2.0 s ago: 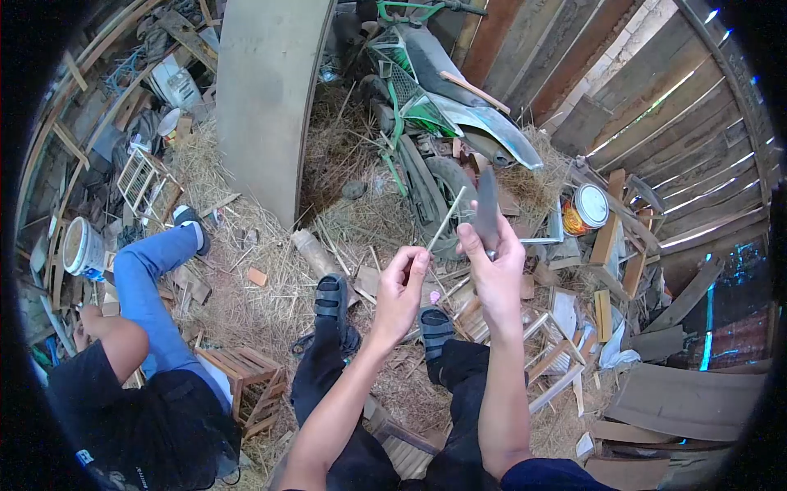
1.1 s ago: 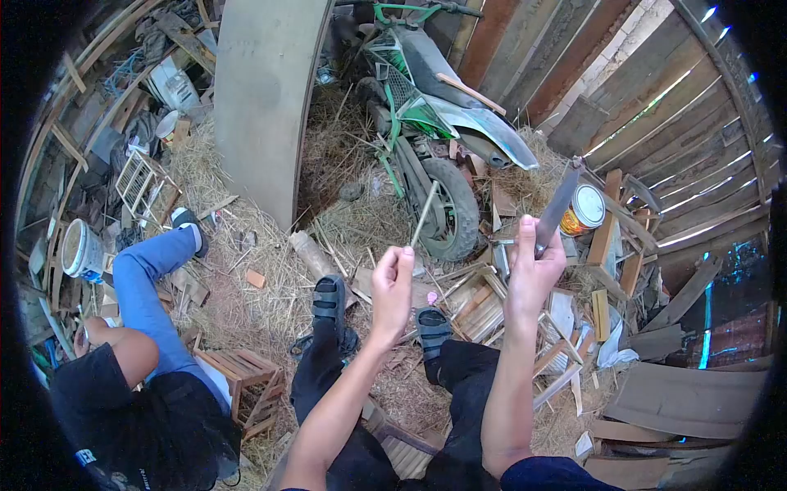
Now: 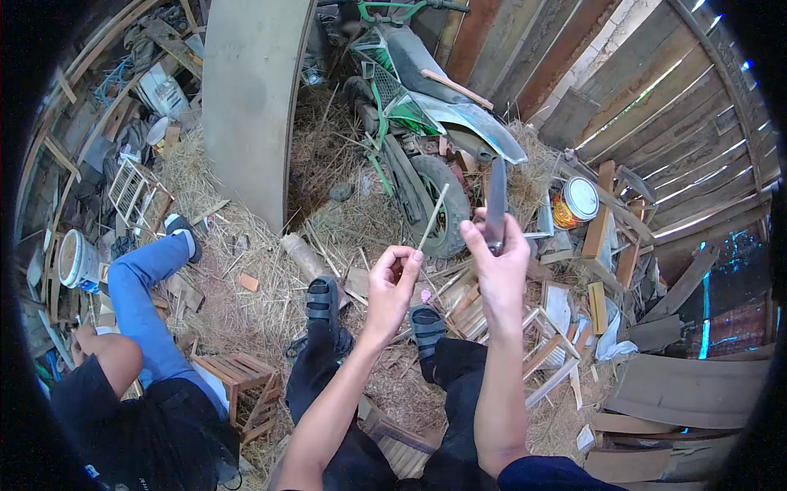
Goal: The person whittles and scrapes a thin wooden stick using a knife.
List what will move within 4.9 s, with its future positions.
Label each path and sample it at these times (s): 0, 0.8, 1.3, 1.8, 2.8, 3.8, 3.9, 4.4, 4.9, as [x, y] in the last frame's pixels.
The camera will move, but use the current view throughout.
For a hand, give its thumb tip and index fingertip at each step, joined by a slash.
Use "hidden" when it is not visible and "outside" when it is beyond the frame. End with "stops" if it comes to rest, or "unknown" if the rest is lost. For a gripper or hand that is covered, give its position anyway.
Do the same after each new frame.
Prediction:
knife with dark handle: [496, 206] [469, 224] [463, 214] [461, 215] [480, 210] [461, 204] [462, 211] [406, 255] [417, 264]
thin wooden stick: [424, 239] [438, 250] [419, 234] [437, 251] [404, 258] [409, 225] [415, 225] [432, 218] [438, 215]
left hand: [418, 254]/[418, 258] [429, 264]/[428, 270] [416, 253]/[417, 248] [434, 265]/[433, 254] [400, 244]/[409, 246] [419, 253]/[417, 244] [418, 253]/[414, 238] [418, 254]/[422, 238] [416, 263]/[424, 241]
right hand: [465, 224]/[477, 214] [454, 233]/[464, 245] [446, 239]/[463, 223] [453, 231]/[458, 241] [462, 225]/[462, 237] [464, 220]/[469, 215] [464, 221]/[461, 219] [409, 264]/[425, 253] [414, 273]/[445, 240]

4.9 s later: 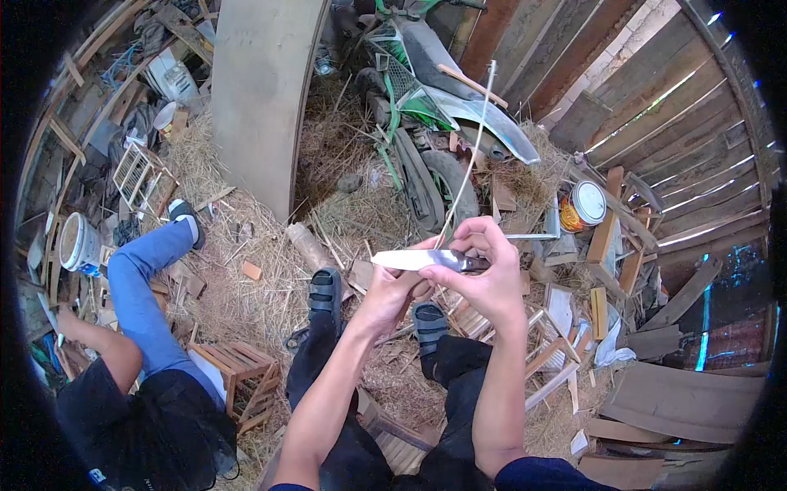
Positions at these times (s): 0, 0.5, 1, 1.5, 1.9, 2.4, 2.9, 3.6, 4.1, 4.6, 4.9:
knife with dark handle: [430, 260] [447, 262] [463, 254] [494, 228] [481, 229] [439, 240] [435, 246] [503, 235] [477, 241] [460, 242] [449, 249]
thin wooden stick: [453, 211] [473, 216] [463, 217] [459, 225] [446, 230] [405, 218] [441, 221] [459, 252] [441, 276] [426, 278] [436, 289]
left hand: [429, 259]/[437, 237] [438, 264]/[447, 241] [431, 261]/[447, 241] [419, 271]/[436, 255] [421, 277]/[439, 268] [395, 248]/[409, 233] [424, 260]/[430, 271] [437, 280]/[449, 269] [443, 264]/[458, 255] [430, 255]/[437, 258] [444, 261]/[450, 268]
right hand: [427, 270]/[459, 237] [440, 274]/[481, 238] [455, 266]/[502, 236] [479, 242]/[529, 230] [473, 241]/[512, 229] [433, 249]/[468, 228] [432, 255]/[462, 232] [499, 245]/[528, 242] [476, 249]/[502, 244] [460, 252]/[486, 245] [453, 259]/[475, 249]

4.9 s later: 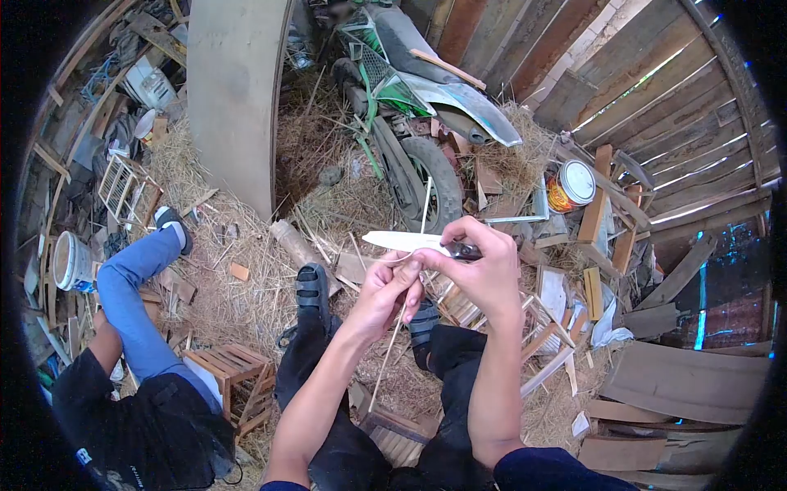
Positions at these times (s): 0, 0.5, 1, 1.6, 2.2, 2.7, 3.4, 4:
knife with dark handle: [421, 243] [465, 232] [500, 206] [448, 214] [430, 241] [450, 241] [450, 240] [480, 201]
thin wooden stick: [409, 285] [418, 291] [414, 294] [401, 248] [420, 249] [429, 248] [430, 260] [427, 266]
left hand: [416, 256]/[424, 262] [425, 285]/[426, 293] [424, 272]/[430, 280] [400, 240]/[403, 224] [418, 250]/[424, 225] [416, 250]/[431, 244] [419, 259]/[436, 246] [420, 259]/[437, 243]
right hand: [424, 253]/[449, 242] [469, 239]/[496, 237] [499, 219]/[522, 227] [449, 226]/[475, 223] [433, 251]/[459, 239] [447, 250]/[478, 236] [451, 251]/[480, 249] [481, 213]/[501, 227]

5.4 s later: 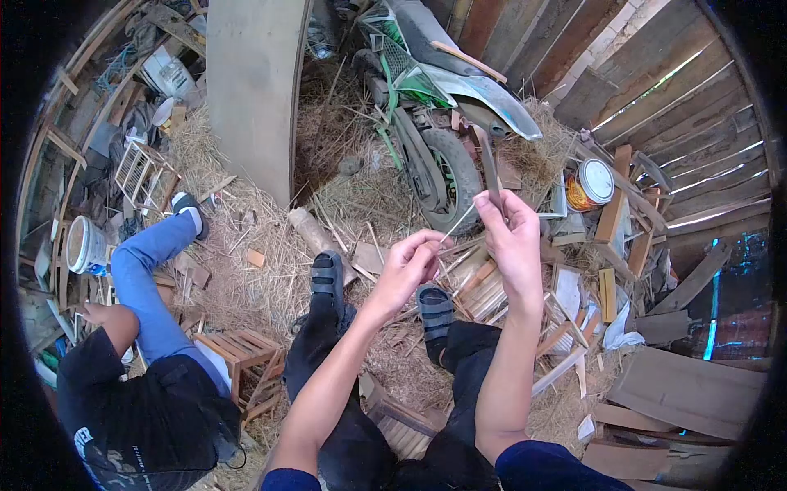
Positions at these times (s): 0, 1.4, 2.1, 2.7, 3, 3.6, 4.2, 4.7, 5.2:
knife with dark handle: [489, 172] [443, 234] [450, 239] [489, 216] [441, 230] [477, 221] [433, 246] [457, 218] [456, 222]
thin wooden stick: [437, 245] [433, 247] [436, 256] [439, 247] [435, 252] [423, 258] [419, 278] [400, 250] [419, 268]
left hand: [436, 242]/[451, 242] [439, 240]/[451, 235] [441, 244]/[454, 226] [444, 236]/[459, 219] [440, 240]/[443, 252] [437, 241]/[451, 229] [429, 263]/[434, 274] [406, 242]/[421, 227] [440, 249]/[456, 241]
right hand: [480, 199]/[476, 202] [441, 245]/[458, 235] [449, 250]/[469, 229] [484, 229]/[509, 214] [442, 242]/[462, 228] [470, 233]/[495, 217] [432, 260]/[460, 244] [451, 228]/[482, 217] [453, 232]/[481, 220]

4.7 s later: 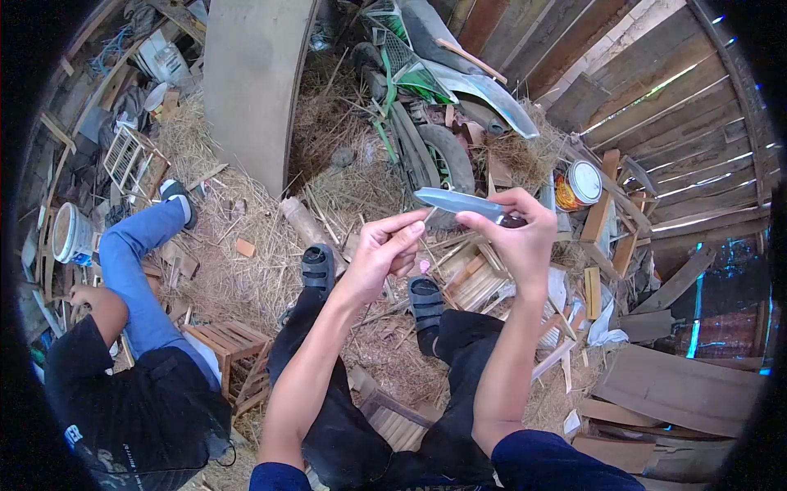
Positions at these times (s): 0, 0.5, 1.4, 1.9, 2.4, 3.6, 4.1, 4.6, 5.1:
knife with dark handle: [469, 206] [467, 210] [412, 227] [453, 228] [521, 341] [557, 284] [528, 354] [562, 401] [576, 398]
thin wooden stick: [412, 236] [430, 253] [409, 250] [417, 285] [487, 362] [484, 347] [496, 374] [536, 406] [552, 398]
left hand: [419, 227]/[432, 214] [452, 235]/[465, 228] [418, 224]/[428, 215] [430, 255]/[439, 236] [509, 342]/[510, 322] [496, 342]/[508, 327] [525, 350]/[535, 334] [560, 401]/[573, 389] [566, 392]/[574, 382]
right hand: [464, 215]/[491, 206] [464, 219]/[490, 210] [421, 238]/[446, 225] [458, 248]/[482, 232] [522, 358]/[530, 336] [551, 299]/[554, 291] [529, 371]/[543, 352] [559, 415]/[569, 396] [572, 406]/[582, 398]

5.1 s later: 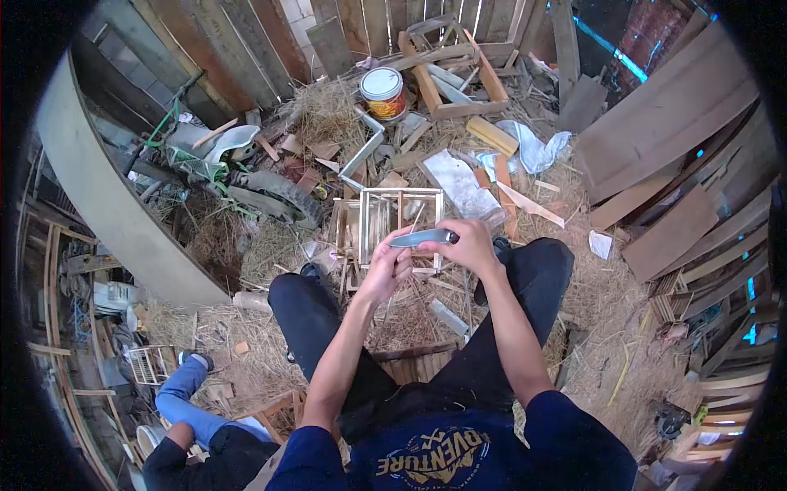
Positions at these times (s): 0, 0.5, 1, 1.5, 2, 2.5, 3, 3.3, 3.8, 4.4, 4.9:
knife with dark handle: [424, 238] [472, 212] [407, 252] [359, 268] [310, 298] [359, 296] [400, 243] [346, 277] [316, 318] [342, 297] [341, 293]
thin wooden stick: [397, 260] [409, 273] [391, 287] [359, 307] [312, 335] [324, 344] [313, 344] [313, 344] [324, 352] [342, 345] [339, 348]
left hand: [405, 243]/[412, 229] [420, 250]/[431, 240] [389, 257]/[394, 243] [357, 273]/[361, 257] [307, 301]/[316, 287] [326, 310]/[331, 306] [309, 325]/[318, 312] [310, 320]/[316, 305] [323, 317]/[328, 310] [344, 328]/[352, 312] [342, 328]/[350, 312]
right hand: [425, 249]/[440, 232] [470, 218]/[481, 215] [410, 262]/[422, 249] [362, 276]/[373, 259] [310, 308]/[324, 290] [358, 306]/[375, 290] [404, 257]/[416, 251] [345, 289]/[359, 278] [321, 321]/[337, 310] [350, 304]/[362, 304] [350, 298]/[360, 299]

